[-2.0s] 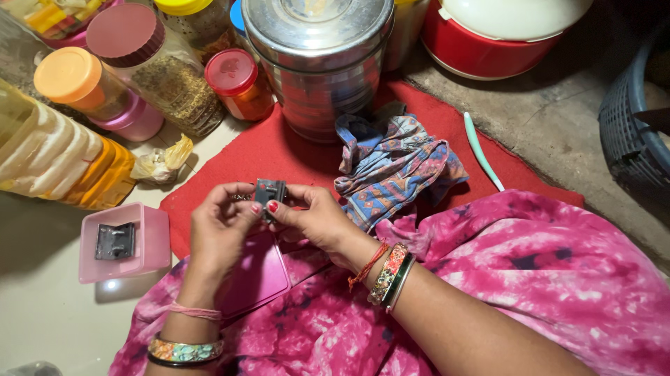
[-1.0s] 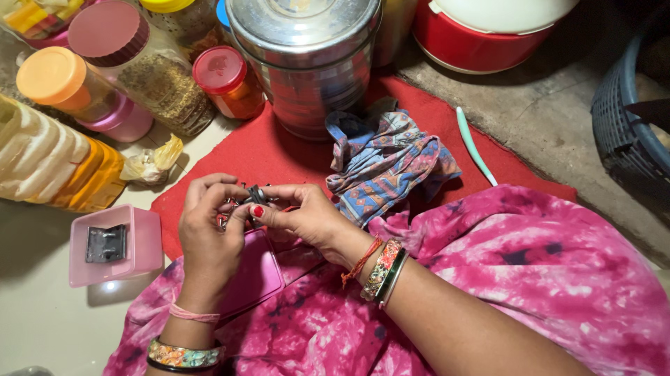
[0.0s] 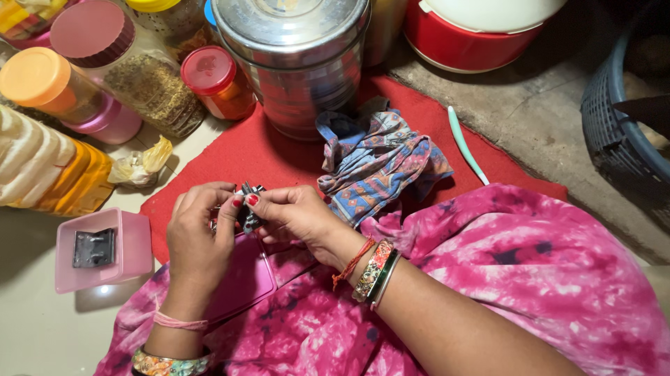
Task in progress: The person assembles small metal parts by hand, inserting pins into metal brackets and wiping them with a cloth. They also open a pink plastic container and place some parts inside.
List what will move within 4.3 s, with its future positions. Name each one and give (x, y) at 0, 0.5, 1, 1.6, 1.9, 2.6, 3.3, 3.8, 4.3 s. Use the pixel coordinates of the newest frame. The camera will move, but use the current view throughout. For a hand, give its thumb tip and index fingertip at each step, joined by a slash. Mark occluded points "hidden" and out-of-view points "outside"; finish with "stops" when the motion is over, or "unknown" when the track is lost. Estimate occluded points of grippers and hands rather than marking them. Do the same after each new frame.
dark metal hinge bracket: (248, 205) (248, 202) (248, 203) (247, 205) (251, 201) (257, 211) (266, 189) stops
left hand: (236, 197)/(230, 196) (238, 202)/(233, 198) (239, 202)/(232, 191) (236, 198)/(230, 195) (238, 201)/(235, 196) (230, 205)/(232, 188) (256, 216)/(257, 199) (248, 208)/(246, 203) (241, 206)/(245, 200)
right hand: (254, 201)/(248, 210) (256, 199)/(249, 209) (257, 198)/(250, 209) (258, 198)/(248, 207) (261, 194)/(249, 204) (265, 219)/(249, 204) (266, 188)/(261, 178) (255, 198)/(255, 190) (261, 193)/(261, 187)

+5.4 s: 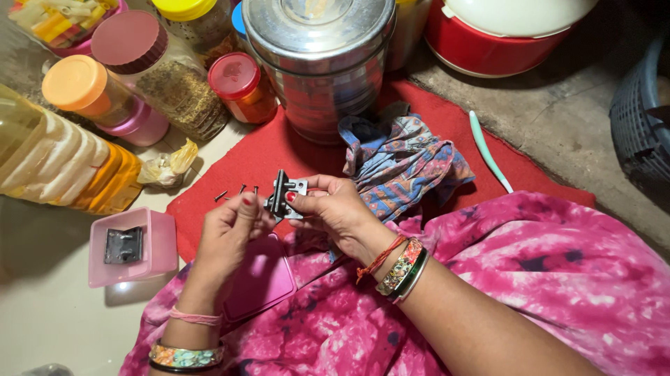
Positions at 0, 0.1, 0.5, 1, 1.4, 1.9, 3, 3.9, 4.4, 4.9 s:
dark metal hinge bracket: (290, 196) (291, 196) (287, 197) (288, 197) (290, 198) (286, 197) (289, 197) (285, 210) (285, 210) (283, 216)
flat dark metal plate with holes: (277, 194) (278, 194) (276, 195) (277, 193) (278, 194) (275, 193) (276, 197) (273, 209) (273, 209) (271, 216)
small metal bolt: (267, 202) (267, 201) (265, 204) (267, 202) (267, 202) (264, 204) (213, 221) stops
left hand: (256, 198)/(270, 200) (259, 208)/(266, 203) (259, 207)/(267, 204) (251, 193)/(270, 208) (252, 196)/(272, 201) (261, 212)/(264, 199) (215, 225)/(204, 214) (265, 206)/(268, 200) (263, 199)/(268, 196) (261, 199)/(265, 219)
right hand: (293, 198)/(293, 189) (294, 196)/(294, 188) (292, 196)/(292, 189) (292, 196)/(292, 188) (293, 196)/(292, 188) (293, 196)/(293, 189) (293, 200)/(297, 188) (288, 208)/(285, 206) stops

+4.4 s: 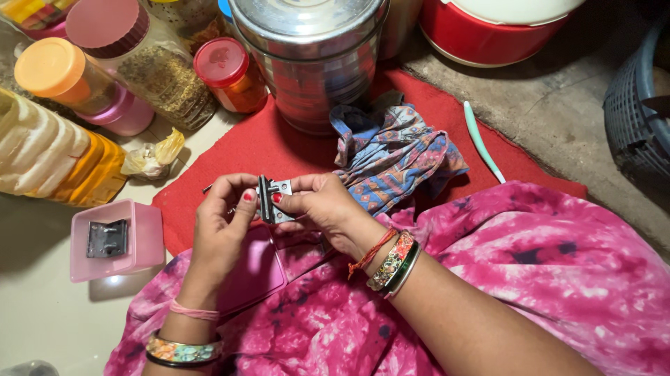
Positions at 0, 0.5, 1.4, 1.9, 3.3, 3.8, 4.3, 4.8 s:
left hand: (251, 190)/(257, 187) (250, 189)/(254, 210) (253, 192)/(258, 197) (259, 198)/(263, 205) (260, 191)/(254, 187) (249, 188)/(256, 203) (246, 187)/(258, 198) (246, 189)/(257, 192)

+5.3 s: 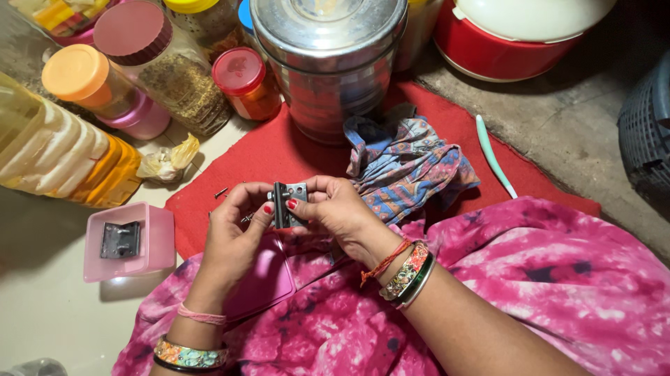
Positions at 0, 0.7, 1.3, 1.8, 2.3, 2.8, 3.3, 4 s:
flat dark metal plate with holes: (277, 205) (276, 203) (278, 205) (273, 208) (273, 214) (275, 218) (279, 205) (277, 206)
left hand: (272, 204)/(275, 191) (266, 199)/(268, 192) (271, 202)/(273, 194) (266, 200)/(266, 196) (263, 197)/(266, 216) (264, 198)/(276, 223) (271, 208)/(273, 190) (269, 200)/(275, 192)

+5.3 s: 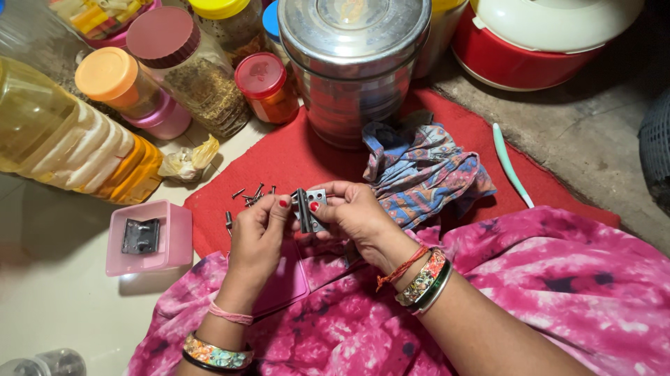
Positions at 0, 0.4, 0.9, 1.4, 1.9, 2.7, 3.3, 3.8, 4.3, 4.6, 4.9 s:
dark metal hinge bracket: (312, 210) (314, 210) (312, 210) (314, 208) (314, 207) (310, 214) (316, 207) (328, 185) (335, 175) (333, 183) (313, 206)
flat dark metal plate with holes: (300, 211) (302, 211) (300, 212) (303, 210) (301, 207) (302, 219) (234, 207) stops
small metal bolt: (293, 198) (294, 202) (291, 201) (293, 201) (208, 206) (228, 218) stops
blue and orange patterned cloth: (425, 174) (425, 174) (425, 174) (425, 174) (425, 174) (425, 174) (425, 174) (425, 174) (423, 183) (347, 220) (376, 203)
left hand: (287, 202)/(295, 207) (290, 202)/(297, 207) (285, 197)/(302, 211) (284, 200)/(301, 212) (210, 209)/(200, 204) (315, 240)/(302, 192) (244, 219)/(219, 188) (309, 233)/(307, 223) (340, 262)/(341, 257) (193, 203)/(205, 201) (290, 199)/(286, 192)
right hand: (314, 205)/(308, 196) (317, 207)/(310, 198) (314, 205)/(308, 195) (318, 203)/(311, 195) (316, 201)/(311, 193) (311, 205)/(308, 204) (317, 196)/(314, 198) (335, 167)/(330, 173) (354, 155)/(342, 163) (348, 161)/(336, 168) (324, 179)/(308, 192)

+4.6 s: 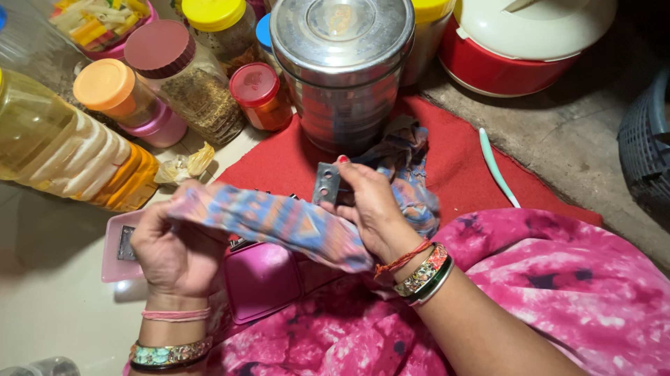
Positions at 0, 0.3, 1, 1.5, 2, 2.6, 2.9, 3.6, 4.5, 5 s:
dark metal hinge bracket: (327, 184) (307, 206) (299, 212) (298, 200) (291, 217) (287, 227) (299, 202) (303, 214) (302, 207) (302, 203)
blue and orange patterned cloth: (340, 217) (368, 201) (377, 198) (378, 196) (377, 197) (376, 195) (376, 197) (371, 198) (371, 198) (365, 203)
left hand: (190, 203)/(202, 200) (285, 198)/(281, 192) (295, 209)/(297, 195) (299, 216)/(301, 205) (284, 206)/(287, 197) (275, 204)/(274, 195) (297, 216)/(297, 208) (296, 207)/(284, 188) (291, 210)/(284, 200) (245, 187)/(258, 182)
right hand: (341, 162)/(330, 169) (318, 179)/(303, 192) (301, 201)/(290, 200) (309, 190)/(296, 192) (297, 206)/(288, 208) (288, 212)/(278, 216) (310, 192)/(299, 191) (304, 195)/(291, 203) (298, 207)/(287, 210) (315, 189)/(304, 189)

